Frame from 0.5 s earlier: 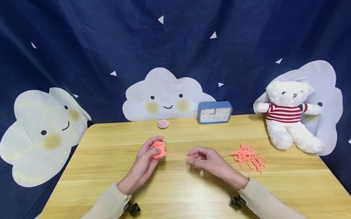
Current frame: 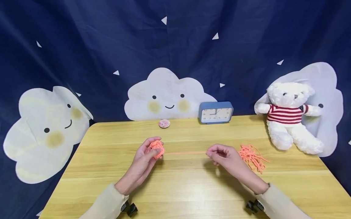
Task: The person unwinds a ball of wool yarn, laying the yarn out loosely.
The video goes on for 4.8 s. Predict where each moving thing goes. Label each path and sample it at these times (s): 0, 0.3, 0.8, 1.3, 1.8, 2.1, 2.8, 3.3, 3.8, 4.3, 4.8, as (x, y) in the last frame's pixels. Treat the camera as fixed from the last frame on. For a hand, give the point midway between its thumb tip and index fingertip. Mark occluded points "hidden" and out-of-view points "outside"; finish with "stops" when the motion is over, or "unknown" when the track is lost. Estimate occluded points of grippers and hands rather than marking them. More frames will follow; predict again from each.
orange ball of yarn: (157, 149) (156, 149) (155, 149) (154, 148) (154, 147) (151, 146) (157, 146) (160, 146) (161, 146) (161, 146) (157, 146)
left hand: (159, 145) (158, 144) (158, 144) (156, 143) (154, 142) (151, 141) (155, 143) stops
right hand: (207, 155) (215, 153) (234, 145) (251, 145) (263, 148) (265, 150) (255, 155) (247, 145) (212, 149) (193, 154) (207, 150)

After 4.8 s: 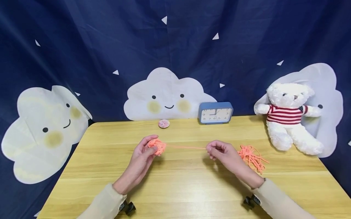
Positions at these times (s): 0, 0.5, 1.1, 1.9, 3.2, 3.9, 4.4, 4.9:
orange ball of yarn: (157, 147) (155, 147) (160, 150) (159, 157) (155, 151) (151, 148) (156, 149) (158, 150)
right hand: (207, 150) (230, 149) (237, 146) (226, 147) (266, 147) (258, 151) (248, 146) (216, 145)

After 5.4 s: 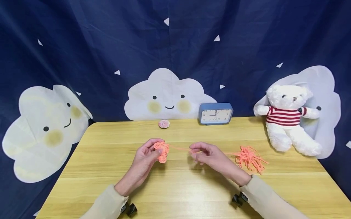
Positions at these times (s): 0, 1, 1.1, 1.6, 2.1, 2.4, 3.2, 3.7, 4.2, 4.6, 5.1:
orange ball of yarn: (162, 151) (155, 147) (155, 147) (160, 151) (162, 157) (158, 157) (158, 150) (153, 150) (153, 147) (156, 147) (158, 147)
left hand: (163, 146) (152, 143) (152, 143) (157, 146) (161, 150) (159, 149) (155, 147) (150, 143) (150, 141) (153, 141) (156, 143)
right hand: (192, 153) (220, 156) (224, 155) (236, 149) (245, 140) (253, 138) (268, 143) (270, 145) (259, 155) (249, 145) (207, 149)

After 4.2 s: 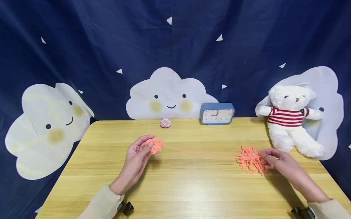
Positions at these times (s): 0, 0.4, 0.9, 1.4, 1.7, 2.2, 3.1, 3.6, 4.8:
orange ball of yarn: (155, 146) (157, 146) (159, 146) (160, 145) (155, 144) (157, 145) (150, 147) (149, 151) (146, 147)
left hand: (152, 140) (154, 140) (158, 142) (156, 143) (152, 142) (153, 144) (147, 143) (147, 149) (148, 142)
right hand: (261, 156) (251, 145) (209, 149) (195, 158) (204, 161) (226, 148) (250, 141) (257, 139) (269, 144)

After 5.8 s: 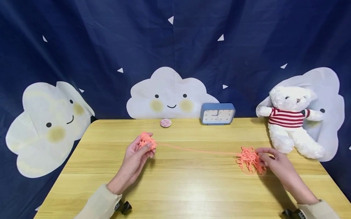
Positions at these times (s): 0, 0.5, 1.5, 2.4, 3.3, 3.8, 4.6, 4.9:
orange ball of yarn: (147, 142) (150, 143) (153, 144) (158, 146) (152, 147) (150, 145) (154, 149) (154, 148)
left hand: (151, 139) (153, 140) (157, 141) (156, 145) (149, 142) (147, 141) (153, 149) (155, 148)
right hand: (258, 153) (234, 149) (181, 157) (205, 148) (224, 139) (241, 136) (254, 136) (259, 136)

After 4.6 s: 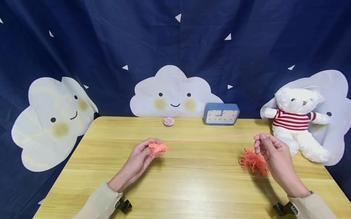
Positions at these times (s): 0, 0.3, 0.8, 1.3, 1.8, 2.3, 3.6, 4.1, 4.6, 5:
right hand: (259, 137) (264, 137) (281, 139) (279, 149) (265, 152) (229, 148) (208, 150) (219, 141) (236, 135) (254, 139)

